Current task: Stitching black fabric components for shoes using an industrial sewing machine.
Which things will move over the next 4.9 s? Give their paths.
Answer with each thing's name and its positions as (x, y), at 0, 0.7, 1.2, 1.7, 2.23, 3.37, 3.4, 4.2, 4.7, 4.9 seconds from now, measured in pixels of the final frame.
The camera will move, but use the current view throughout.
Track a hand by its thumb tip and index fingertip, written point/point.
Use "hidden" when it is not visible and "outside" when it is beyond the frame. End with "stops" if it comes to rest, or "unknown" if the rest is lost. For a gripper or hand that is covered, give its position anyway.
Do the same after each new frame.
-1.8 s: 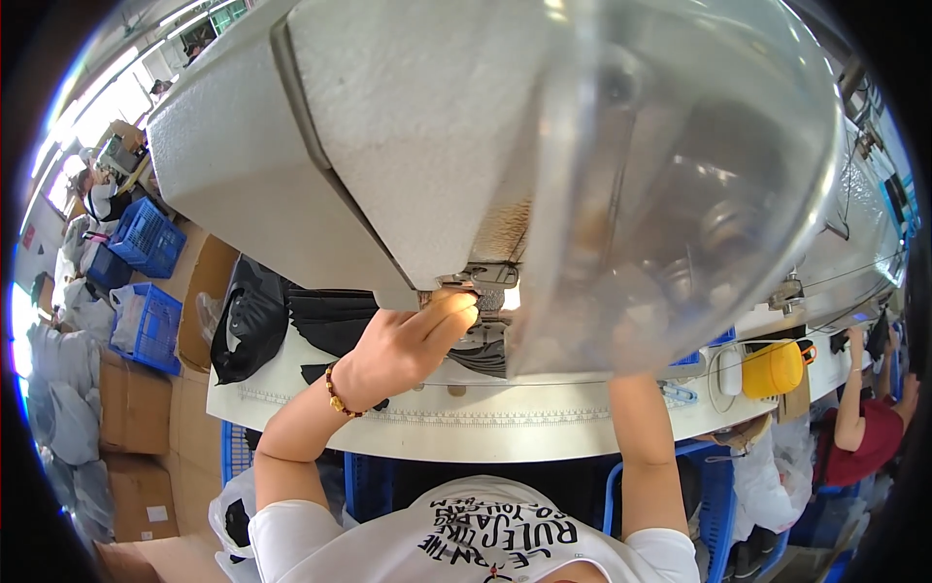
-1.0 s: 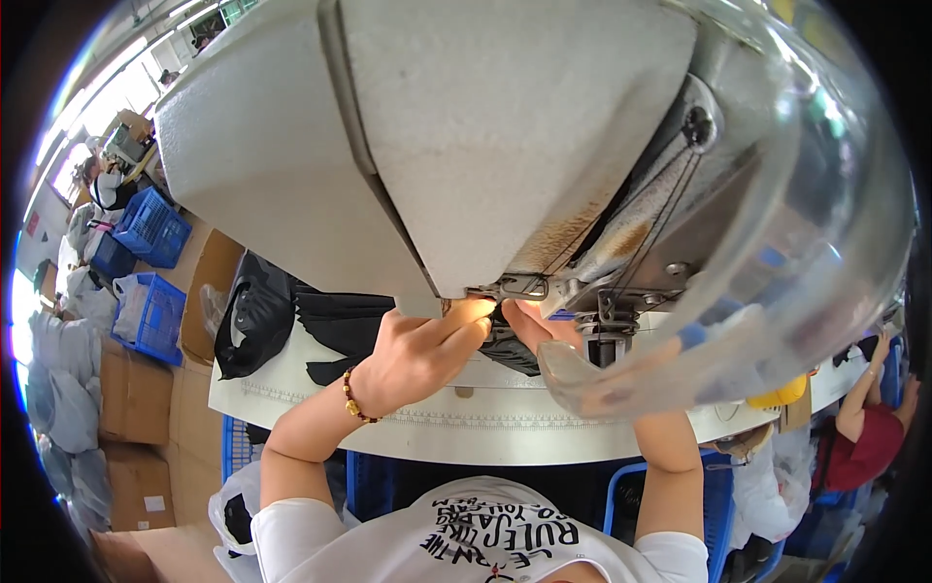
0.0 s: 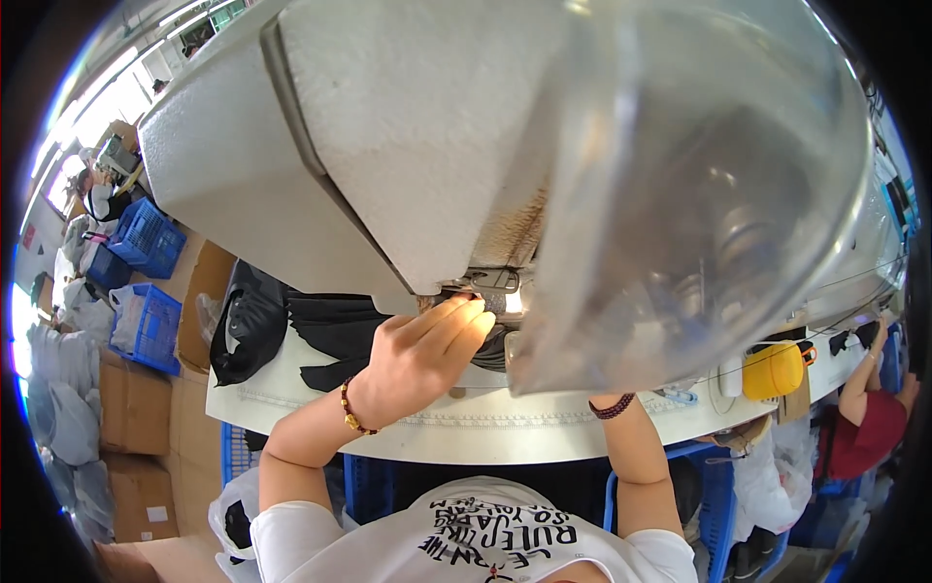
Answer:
black fabric shoe upper piece: (492, 347) (492, 344) (456, 333) (467, 327) (447, 368) (470, 318) (470, 316) (459, 342) (470, 332) (473, 334)
left hand: (462, 336)/(480, 322) (454, 335)/(466, 323) (438, 321)/(443, 293) (475, 360)/(485, 330) (469, 337)/(482, 315) (466, 364)/(486, 340) (466, 360)/(488, 336) (437, 338)/(482, 317) (428, 384)/(458, 317) (444, 375)/(461, 318)
right hand: (538, 323)/(542, 293) (529, 321)/(523, 299) (494, 353)/(481, 329) (539, 354)/(518, 332) (529, 341)/(515, 315) (535, 344)/(523, 322) (532, 345)/(521, 323) (522, 364)/(518, 342) (503, 355)/(502, 326) (486, 371)/(482, 350)

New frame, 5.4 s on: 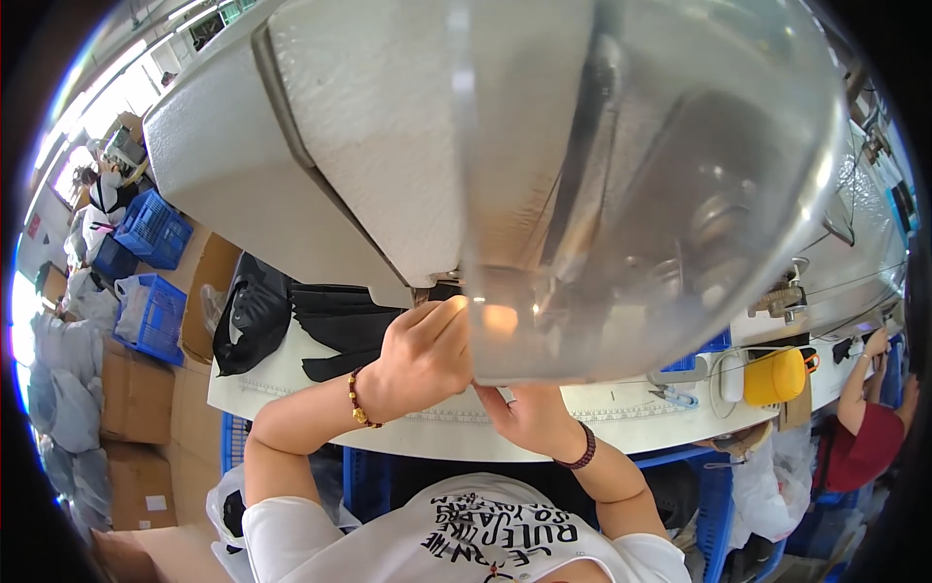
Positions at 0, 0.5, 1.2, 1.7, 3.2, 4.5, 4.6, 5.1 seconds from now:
black fabric shoe upper piece: (446, 293) (497, 334) (488, 331) (490, 333) (492, 352) (489, 338) stops
left hand: (463, 352)/(466, 342) (480, 352)/(486, 321) (455, 333)/(470, 306) (459, 324)/(468, 306) (452, 338)/(479, 307) (473, 372)/(482, 320) (483, 370)/(484, 319) (493, 367)/(485, 320)
right hand: (479, 376)/(468, 365) (536, 340)/(525, 335) (515, 360)/(511, 350) (521, 341)/(522, 320) (522, 352)/(523, 327) (530, 344)/(527, 314) (535, 337)/(541, 293) (537, 327)/(530, 313)

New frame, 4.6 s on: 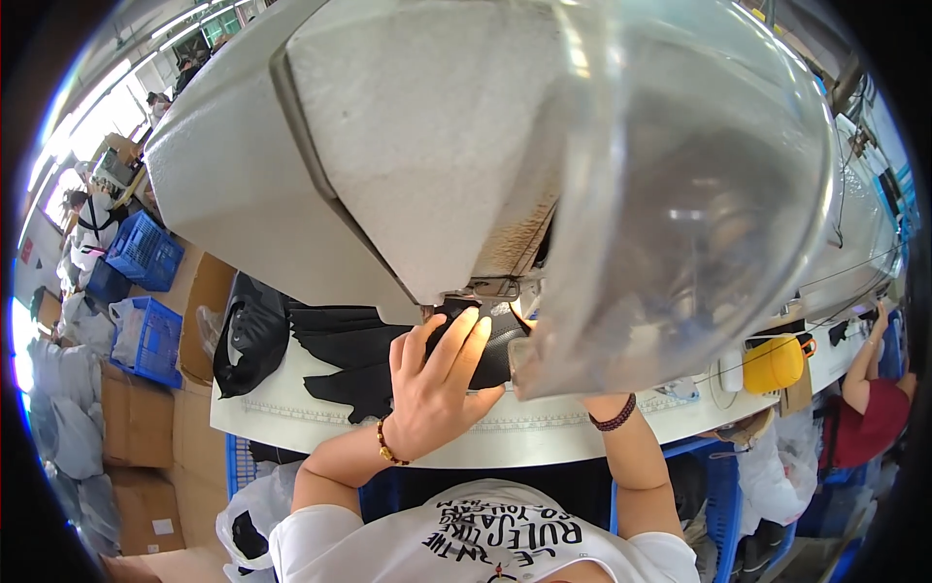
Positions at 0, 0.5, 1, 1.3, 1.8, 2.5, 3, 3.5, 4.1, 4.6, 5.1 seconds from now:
black fabric shoe upper piece: (492, 347) (490, 341) (445, 322) (436, 326) (448, 336) (465, 314) (520, 340) (509, 341) (495, 353) (498, 347) (499, 346)
left hand: (486, 379)/(485, 328) (497, 375)/(486, 329) (469, 380)/(484, 337) (477, 386)/(484, 366) (501, 374)/(509, 362) (476, 357)/(486, 324) (490, 364)/(501, 329) (480, 355)/(498, 331) (459, 367)/(483, 328) (465, 354)/(484, 323) (448, 357)/(460, 346)
right hand: (535, 342)/(539, 299) (537, 333)/(530, 319) (526, 341)/(523, 326) (537, 332)/(534, 316) (546, 311)/(544, 294) (551, 346)/(547, 322) (522, 376)/(514, 354) (540, 352)/(535, 313) (514, 368)/(515, 355) (518, 351)/(523, 330) (536, 370)/(534, 343)

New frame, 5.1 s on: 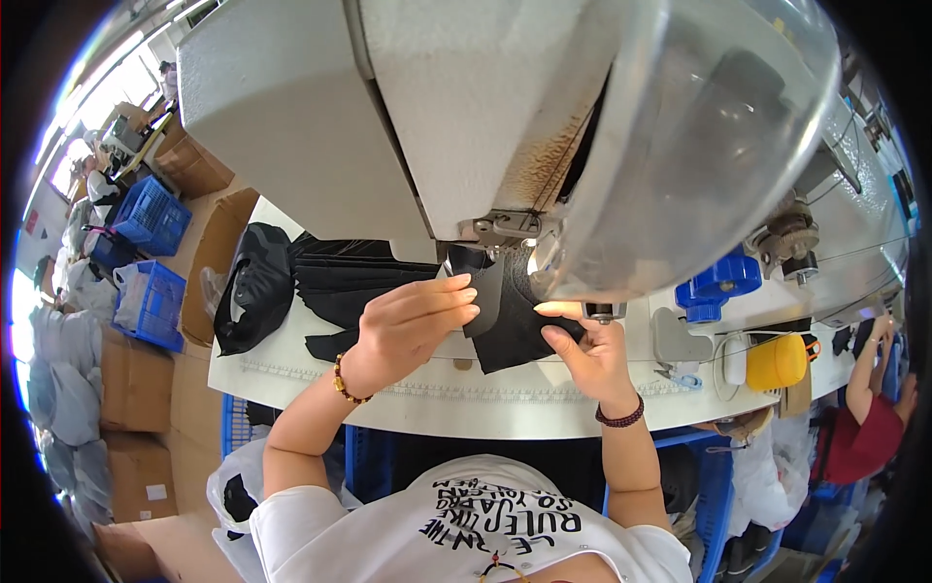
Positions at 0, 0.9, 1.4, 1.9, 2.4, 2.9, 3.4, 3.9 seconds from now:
black fabric shoe upper piece: (508, 309) (508, 314) (511, 316) (514, 316) (522, 322) (531, 295) (509, 279) hidden
left hand: (455, 317)/(469, 305) (460, 328)/(468, 321) (455, 328)/(469, 316) (447, 303)/(467, 292) (455, 288)/(472, 276) (454, 291)/(475, 274) (458, 315)/(479, 282) (464, 305)/(480, 270)
right hand: (544, 337)/(543, 310) (541, 336)/(539, 317) (544, 337)/(545, 313) (589, 306)/(582, 300) (551, 311)/(560, 290) (542, 287)/(566, 231) (529, 327)/(531, 293) (547, 290)/(544, 275)

